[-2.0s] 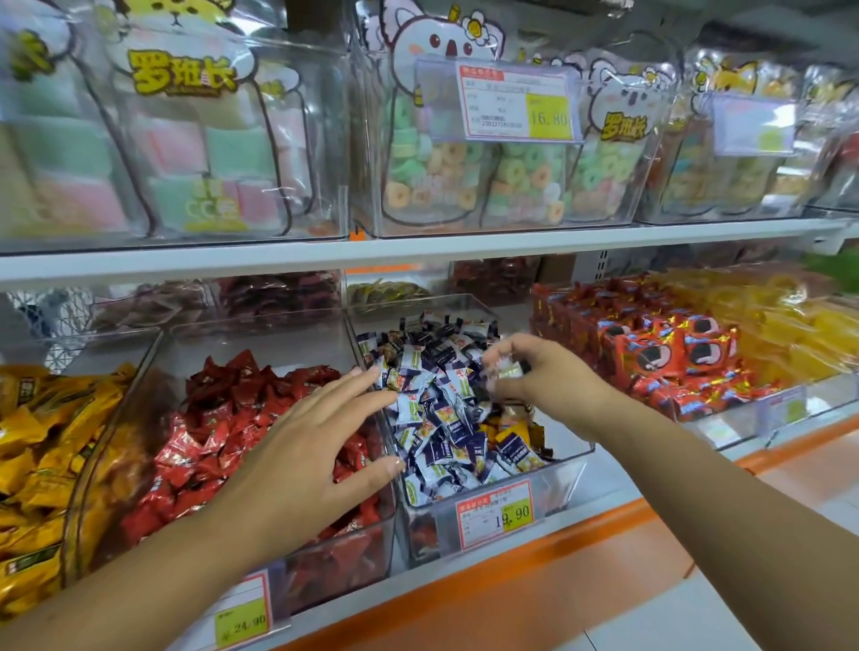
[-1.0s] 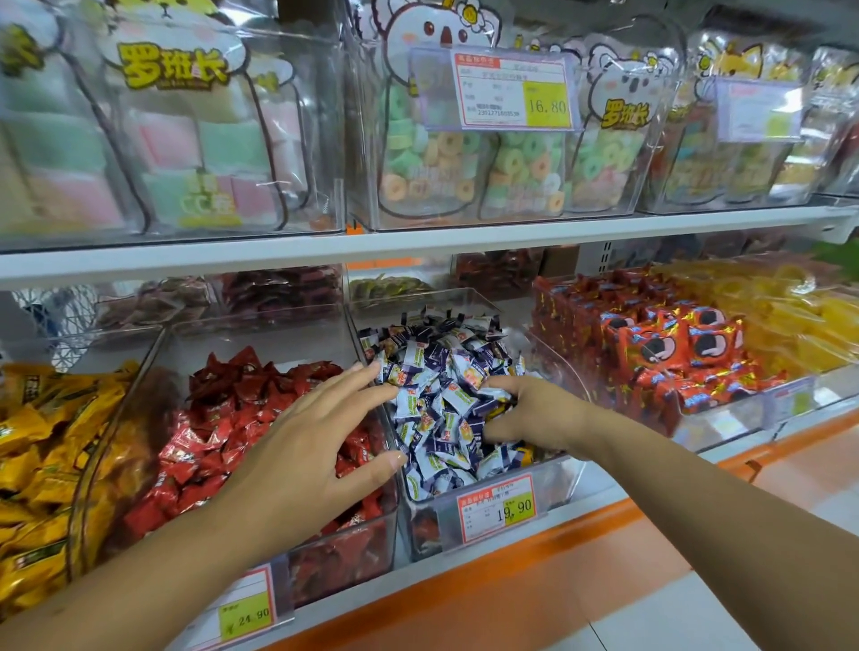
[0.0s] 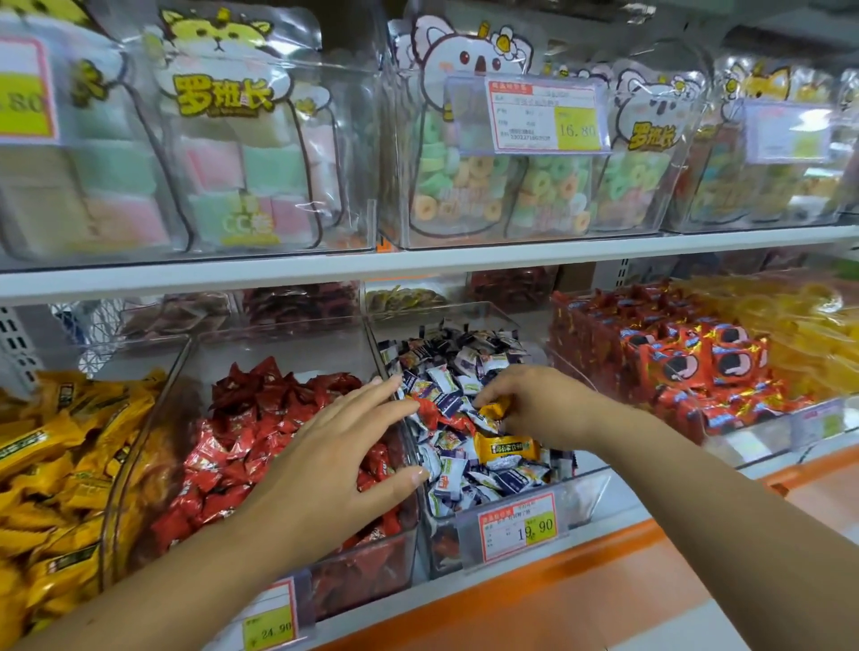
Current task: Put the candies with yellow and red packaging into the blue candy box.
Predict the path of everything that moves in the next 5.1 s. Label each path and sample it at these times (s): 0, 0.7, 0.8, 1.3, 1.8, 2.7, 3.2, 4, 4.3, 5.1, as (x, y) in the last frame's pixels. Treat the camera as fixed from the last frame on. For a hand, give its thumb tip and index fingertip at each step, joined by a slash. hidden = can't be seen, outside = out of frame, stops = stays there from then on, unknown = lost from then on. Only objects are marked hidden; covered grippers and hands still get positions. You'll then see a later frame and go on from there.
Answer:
yellow wrapped candies: (506, 446) (513, 416) (513, 422) (411, 403) (373, 392) (323, 393) (264, 388) (335, 394) (329, 398) (355, 406)
red wrapped candy: (456, 424) (456, 424) (456, 424) (456, 424) (456, 424) (451, 405) (322, 386) hidden hidden hidden
red wrapped candy: hidden hidden hidden hidden hidden hidden hidden (492, 439) (499, 418) hidden
left hand: (425, 471)/(425, 392) (419, 472)/(424, 390) (419, 469)/(424, 388) (401, 407)/(412, 376) (374, 409)/(385, 352) (368, 379)/(372, 369) (296, 370)/(312, 372) (374, 387)/(378, 357) (368, 390)/(377, 356) (393, 408)/(402, 380)
right hand: (504, 423)/(473, 407) (516, 416)/(518, 398) (506, 412)/(501, 390) (403, 395)/(401, 396) (406, 386)/(395, 356) (447, 418)/(430, 401) (345, 365)/(337, 319) (496, 392)/(495, 393) (504, 410)/(489, 387) (432, 504)/(421, 481)

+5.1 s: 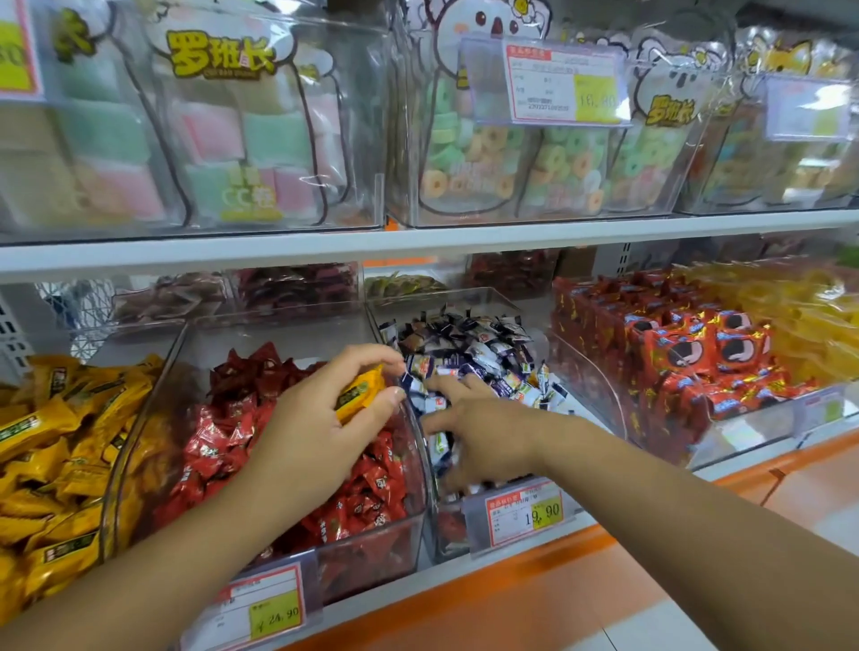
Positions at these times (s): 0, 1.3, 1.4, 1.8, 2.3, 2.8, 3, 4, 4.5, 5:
yellow wrapped candies: (358, 392) (367, 401) (366, 401) (363, 405) (344, 423) (376, 432) (372, 436) (322, 405) (327, 403) (194, 502)
yellow wrapped candies: hidden hidden hidden hidden hidden hidden (431, 390) (420, 378) (457, 345) (158, 336)
red wrapped candy: hidden (449, 527) (449, 527) (449, 480) (429, 333) hidden hidden hidden hidden hidden
left hand: (398, 394)/(406, 365) (399, 398)/(410, 385) (399, 399)/(410, 386) (398, 402)/(411, 385) (383, 420)/(393, 416) (405, 430)/(433, 405) (398, 435)/(428, 411) (363, 398)/(373, 384) (373, 401)/(367, 396) (252, 501)/(247, 482)
right hand: (435, 490)/(424, 467) (451, 504)/(434, 506) (447, 506)/(434, 504) (447, 485)/(415, 445) (428, 325)/(418, 324) (422, 439)/(406, 385) (460, 413)/(451, 385) (419, 394)/(422, 360) (449, 349)/(444, 325) (159, 345)/(145, 310)

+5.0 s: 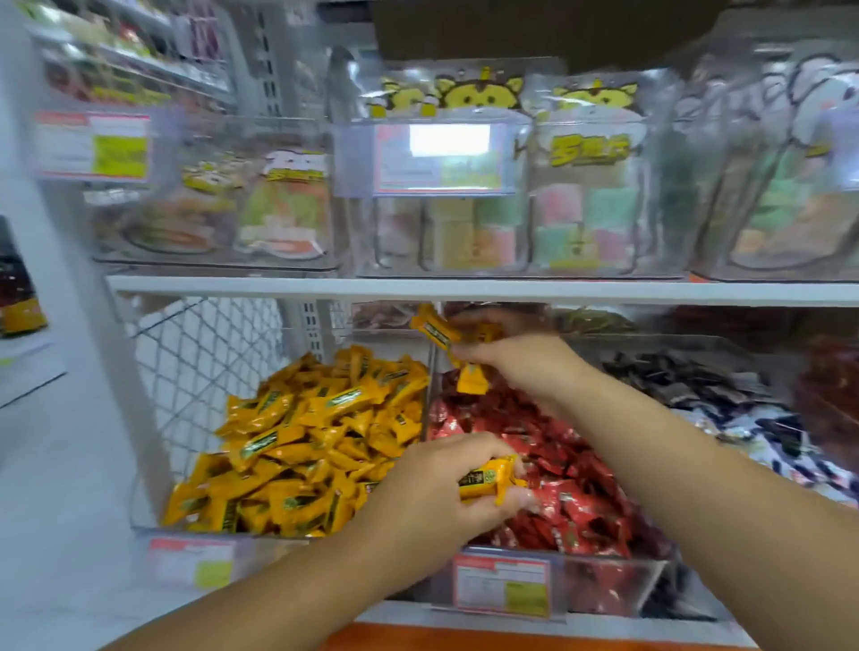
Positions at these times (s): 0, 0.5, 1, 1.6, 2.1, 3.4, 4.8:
yellow wrapped candies: (487, 479) (389, 382) hidden hidden hidden hidden hidden
yellow wrapped candy: hidden hidden hidden hidden hidden (608, 363) (582, 375)
left hand: (533, 492)/(526, 476) (422, 382)/(418, 364) (402, 395)/(395, 363) (421, 356)/(408, 329) (647, 443)/(658, 397) (618, 392)/(596, 338) (615, 385)/(631, 345)
right hand: (449, 352)/(444, 324) (510, 358)/(494, 348) (554, 379)/(537, 361) (603, 380)/(584, 371) (635, 400)/(610, 381) (623, 353)/(629, 340) (641, 384)/(631, 363)

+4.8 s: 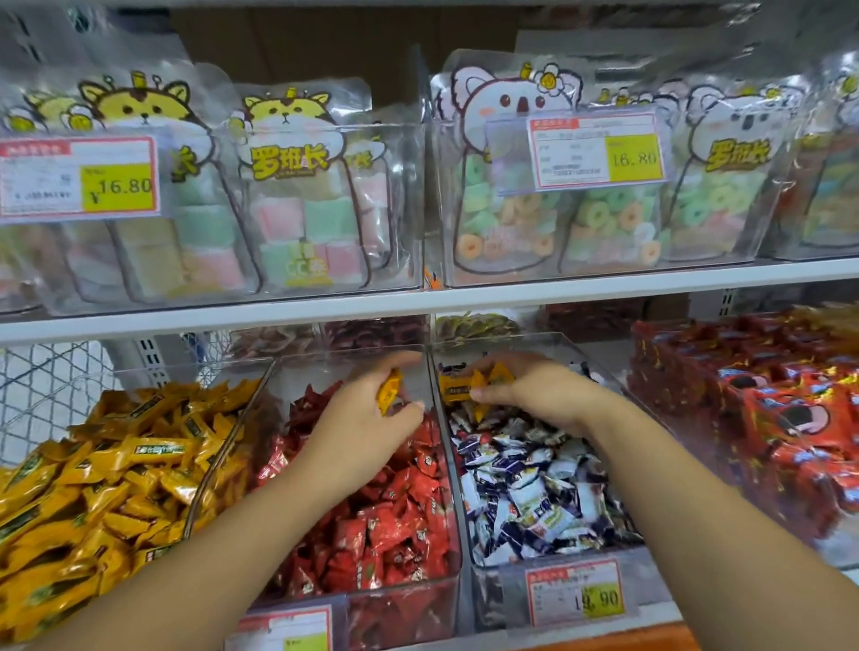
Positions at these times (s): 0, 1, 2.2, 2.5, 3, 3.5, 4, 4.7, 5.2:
yellow wrapped candy: (388, 392) (414, 376) (366, 391) (370, 408) (385, 427) hidden hidden hidden hidden
bunch of yellow wrapped candies: (470, 384) (437, 379) (385, 395) (389, 411) (404, 429) (336, 371) (307, 372) (313, 376) (313, 380)
red wrapped candy: hidden hidden hidden hidden (470, 448) (444, 350) hidden hidden hidden
red wrapped candy: hidden hidden hidden hidden hidden hidden (473, 429) (423, 353) hidden
left hand: (426, 397)/(431, 355) (463, 388)/(445, 355) (403, 407)/(412, 385) (404, 423)/(416, 400) (421, 441)/(432, 413) (364, 386)/(368, 356) (333, 382)/(338, 352) (337, 384)/(345, 356) (339, 388)/(346, 359)
right hand: (464, 391)/(461, 369) (443, 406)/(444, 355) (483, 440)/(465, 426) (474, 435)/(463, 424) (453, 466)/(456, 458) (420, 359)/(425, 352) (483, 439)/(454, 404) (441, 356)/(430, 334) (461, 483)/(452, 414)

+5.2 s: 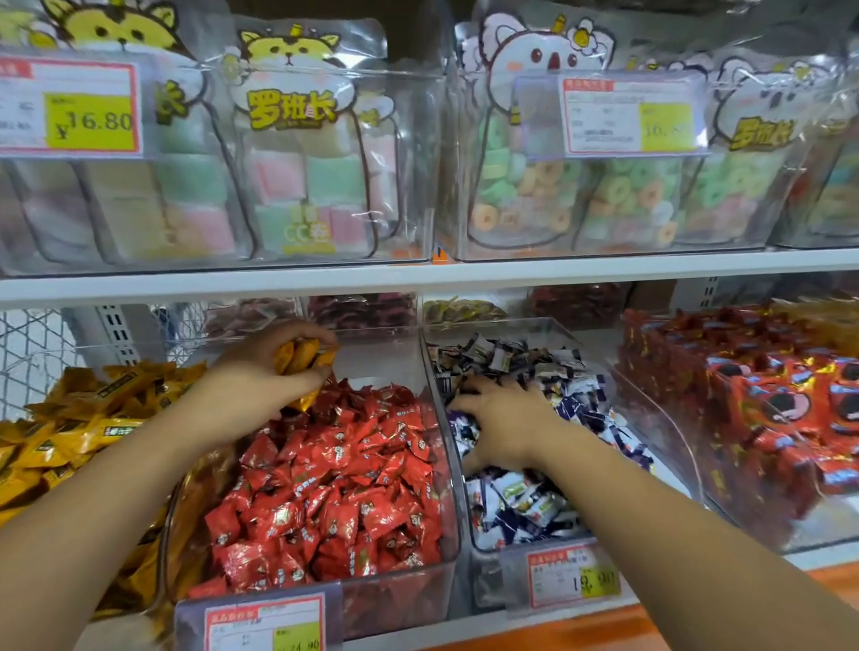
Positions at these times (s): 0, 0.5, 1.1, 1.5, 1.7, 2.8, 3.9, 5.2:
bunch of yellow wrapped candies: (303, 360) (322, 364) (343, 371) (336, 371) (337, 370) (340, 369) (321, 357) hidden
red wrapped candy: hidden hidden hidden hidden (484, 488) (474, 440) (382, 363) hidden
left hand: (331, 369)/(339, 338) (346, 376)/(359, 346) (372, 385)/(378, 357) (361, 378)/(368, 353) (364, 380)/(373, 354) (367, 381)/(372, 352) (347, 367)/(353, 337) (443, 429)/(461, 378)
right hand: (453, 467)/(444, 398) (503, 398)/(490, 389) (475, 494)/(445, 430) (471, 476)/(440, 446) (468, 413)/(467, 370) (472, 454)/(476, 445) (408, 349)/(407, 335) (503, 515)/(469, 449)

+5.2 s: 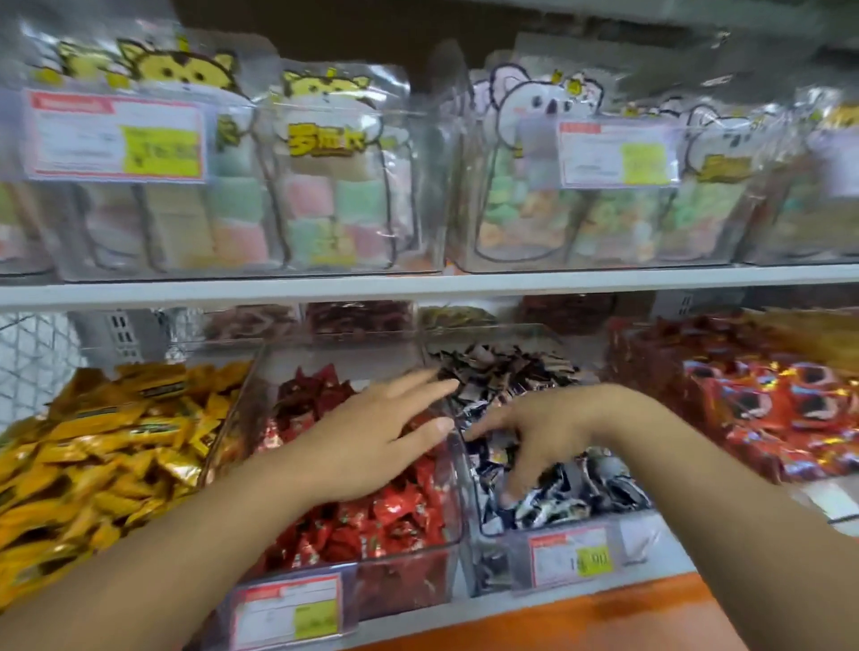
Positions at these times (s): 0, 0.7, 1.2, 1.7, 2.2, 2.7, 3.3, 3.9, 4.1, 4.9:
red wrapped candy: hidden (463, 447) (463, 447) (496, 410) (482, 468) (505, 426) (482, 404) (457, 379) (447, 375) (417, 378)
red wrapped candy: hidden hidden hidden hidden hidden hidden hidden (506, 382) (477, 391) (439, 376)
left hand: (448, 423)/(462, 379) (458, 427)/(464, 401) (450, 426)/(464, 399) (449, 420)/(465, 396) (477, 400)/(482, 376) (455, 407)/(465, 394) (454, 407)/(464, 398) (460, 388)/(469, 382) (455, 379)/(461, 382) (433, 373)/(447, 372)
right hand: (501, 502)/(468, 445) (480, 402)/(483, 375) (447, 476)/(451, 442) (476, 432)/(477, 429) (494, 415)/(487, 416) (496, 436)/(489, 433) (454, 474)/(458, 467) (502, 377)/(477, 375) (492, 388)/(486, 361) (466, 462)/(458, 392)

